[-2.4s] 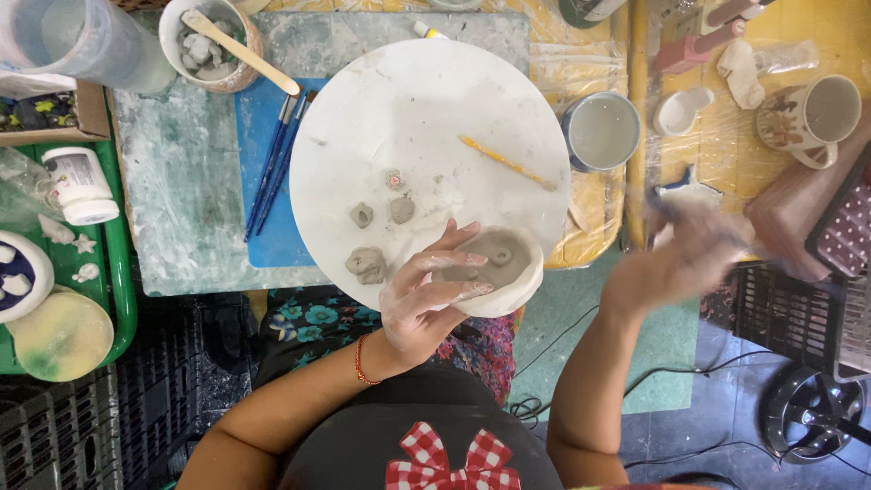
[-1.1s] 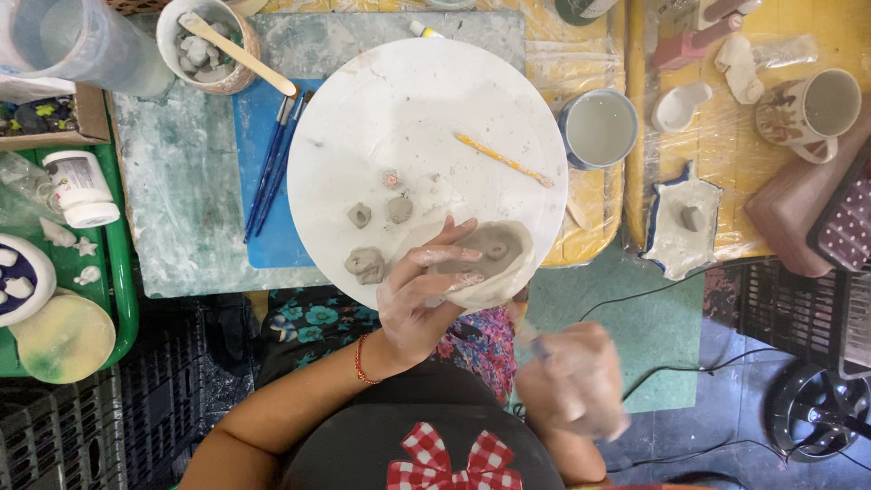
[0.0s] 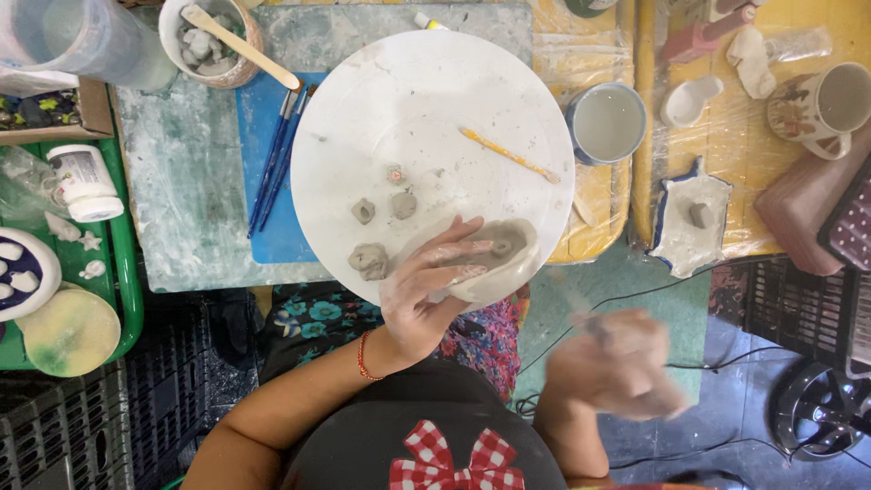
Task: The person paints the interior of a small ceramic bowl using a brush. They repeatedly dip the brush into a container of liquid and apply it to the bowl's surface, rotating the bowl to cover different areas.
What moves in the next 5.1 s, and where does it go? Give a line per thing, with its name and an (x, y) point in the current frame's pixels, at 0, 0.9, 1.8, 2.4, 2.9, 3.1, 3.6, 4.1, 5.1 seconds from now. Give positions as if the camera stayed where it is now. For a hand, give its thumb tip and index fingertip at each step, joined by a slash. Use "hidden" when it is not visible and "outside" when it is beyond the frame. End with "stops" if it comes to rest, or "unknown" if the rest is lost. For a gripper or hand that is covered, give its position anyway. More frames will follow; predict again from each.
long blue-handled paintbrush: (619, 361) (586, 381) (583, 370) (590, 374) (600, 363) (630, 339) (603, 372) (603, 347) (613, 371)
left hand: (481, 289)/(481, 269) (480, 285)/(473, 264) (475, 281)/(473, 263) (475, 284)/(463, 270) (483, 295)/(472, 271) (481, 294)/(472, 269) (482, 292)/(477, 270) (479, 291)/(470, 265) (473, 279)/(478, 264)
right hand: (650, 357)/(643, 338) (557, 372)/(559, 350) (577, 346)/(568, 332) (587, 367)/(600, 353) (593, 369)/(588, 346) (630, 342)/(618, 322) (605, 386)/(592, 354) (596, 338)/(595, 329) (610, 360)/(622, 345)

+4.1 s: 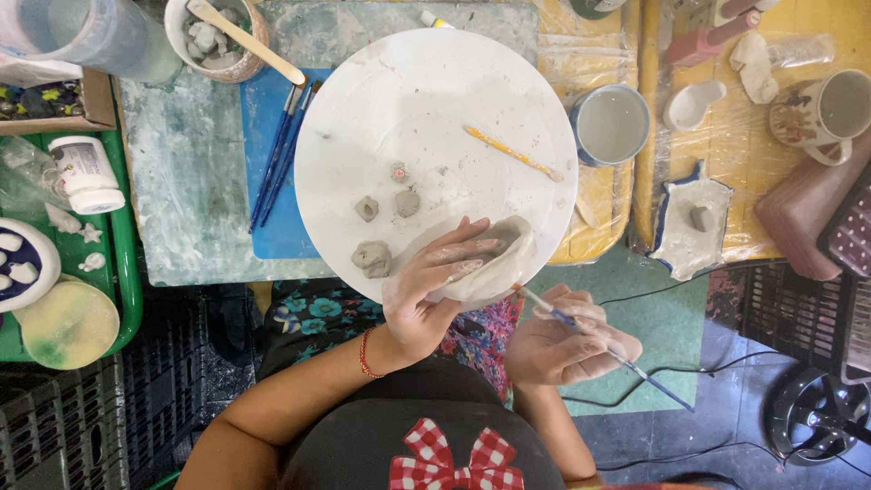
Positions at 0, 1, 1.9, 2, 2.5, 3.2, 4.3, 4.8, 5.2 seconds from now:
long blue-handled paintbrush: (604, 347) (614, 371) (654, 369) (647, 346) (677, 302) (594, 294) (662, 205) (697, 294) (612, 347)
left hand: (481, 289)/(474, 264) (476, 278)/(481, 262) (481, 280)/(487, 266) (481, 283)/(485, 263) (491, 290)/(488, 264) (491, 291)/(492, 263) (478, 295)/(477, 268) (480, 286)/(477, 258) (479, 280)/(465, 251)
right hand: (597, 338)/(596, 330) (612, 360)/(624, 346) (627, 362)/(635, 342) (623, 339)/(623, 315) (661, 294)/(641, 292) (465, 313)/(561, 307) (686, 173)/(643, 175) (693, 279)/(677, 272) (632, 351)/(636, 343)

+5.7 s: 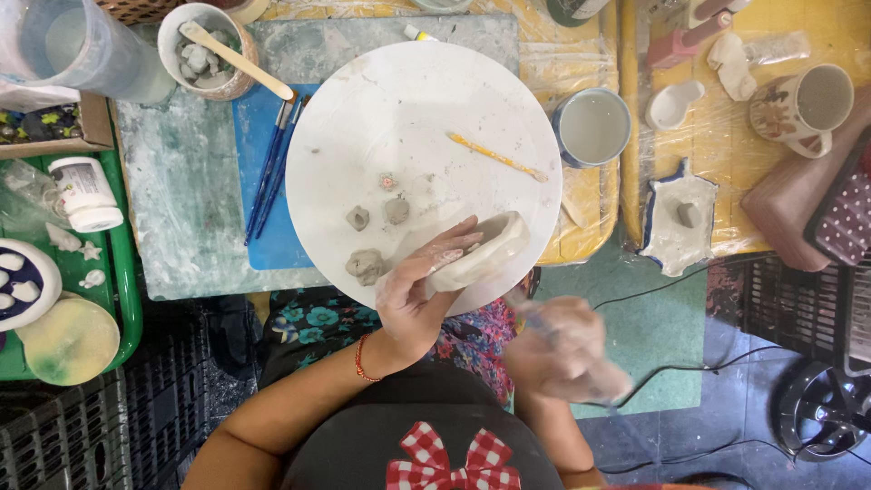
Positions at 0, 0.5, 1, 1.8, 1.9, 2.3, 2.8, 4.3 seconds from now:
long blue-handled paintbrush: (572, 357) (543, 380) (577, 355) (560, 351) (578, 344) (578, 350) (669, 186) (577, 343)
right hand: (563, 355)/(564, 335) (515, 357)/(513, 323) (567, 362)/(565, 338) (561, 339)/(585, 334) (586, 344)/(592, 339) (594, 348)/(602, 346) (660, 172)/(654, 179) (575, 345)/(569, 318)

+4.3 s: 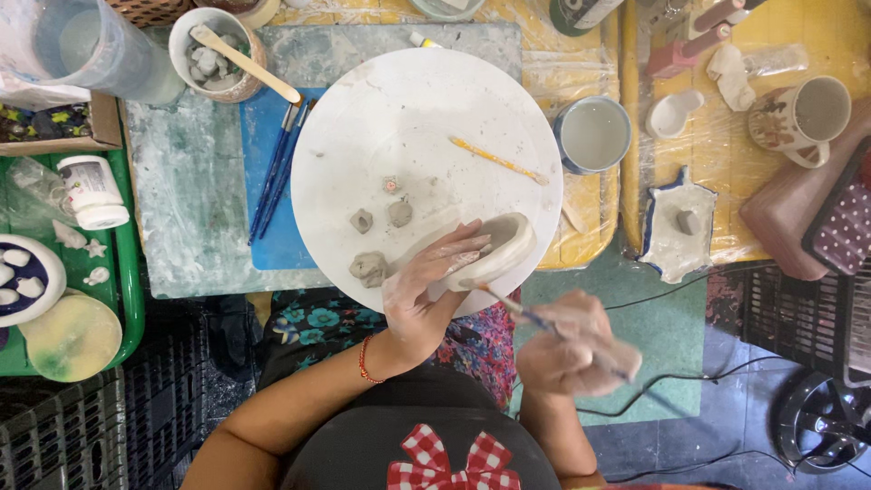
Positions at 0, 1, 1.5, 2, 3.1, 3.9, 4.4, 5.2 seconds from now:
long blue-handled paintbrush: (578, 346) (677, 301) (678, 298) (582, 320) (652, 199) (624, 355) (585, 360) (618, 374)
right hand: (576, 348)/(570, 321) (660, 293)/(646, 279) (631, 301)/(626, 286) (499, 309)/(570, 295) (638, 174)/(629, 171) (623, 367)/(601, 333) (592, 366)/(578, 330) (616, 373)/(590, 331)

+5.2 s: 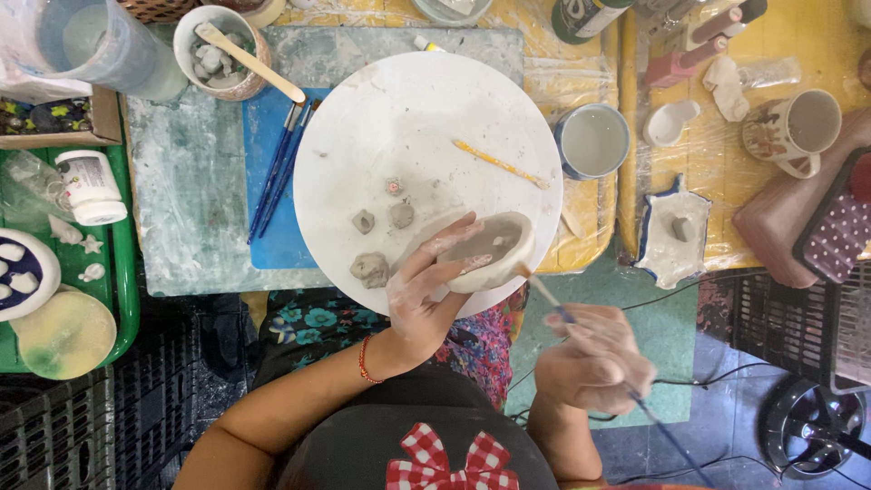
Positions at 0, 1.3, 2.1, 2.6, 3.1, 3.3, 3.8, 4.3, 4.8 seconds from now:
long blue-handled paintbrush: (615, 374) (558, 366) (581, 362) (557, 358) (657, 344) (665, 324) (562, 273) (625, 266) (640, 195)
left hand: (482, 277)/(484, 258) (476, 284)/(476, 247) (473, 285)/(482, 247) (476, 282)/(480, 247) (476, 287)/(484, 253) (477, 285)/(480, 250) (482, 291)/(480, 254) (474, 283)/(463, 257) (478, 292)/(476, 263)
right hand: (614, 373)/(588, 332) (530, 346)/(536, 334) (574, 363)/(583, 334) (546, 332)/(538, 335) (659, 339)/(647, 312) (643, 314)/(633, 286) (469, 293)/(544, 275) (554, 289)/(607, 259) (658, 167)/(611, 163)

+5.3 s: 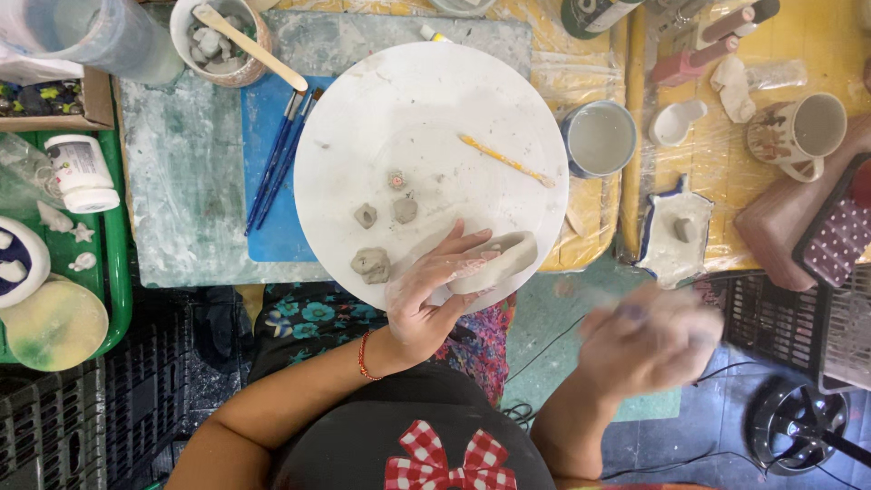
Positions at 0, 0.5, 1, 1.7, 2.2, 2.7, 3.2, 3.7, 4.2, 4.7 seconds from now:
small grey clay bowl: (493, 263) (490, 261) (492, 262) (495, 259) (495, 259) (499, 260) (503, 263) (503, 260) (508, 260) (511, 276)
long blue-handled paintbrush: (660, 327) (550, 371) (566, 356) (558, 367) (634, 333) (638, 349) (676, 302) (638, 333) (604, 285) (604, 283)
left hand: (479, 289)/(473, 266) (482, 284)/(473, 261) (481, 283)/(472, 263) (478, 284)/(474, 261) (478, 286)/(478, 267) (487, 291)/(487, 276) (486, 291)/(481, 278) (490, 286)/(489, 272) (488, 282)/(510, 262) (492, 299)/(496, 271)
right hand: (669, 329)/(659, 317) (528, 350)/(529, 336) (574, 352)/(564, 340) (541, 359)/(534, 330) (622, 320)/(621, 304) (596, 343)/(595, 320) (669, 283)/(653, 276) (612, 335)/(601, 310) (595, 299)/(587, 293) (524, 300)/(585, 281)

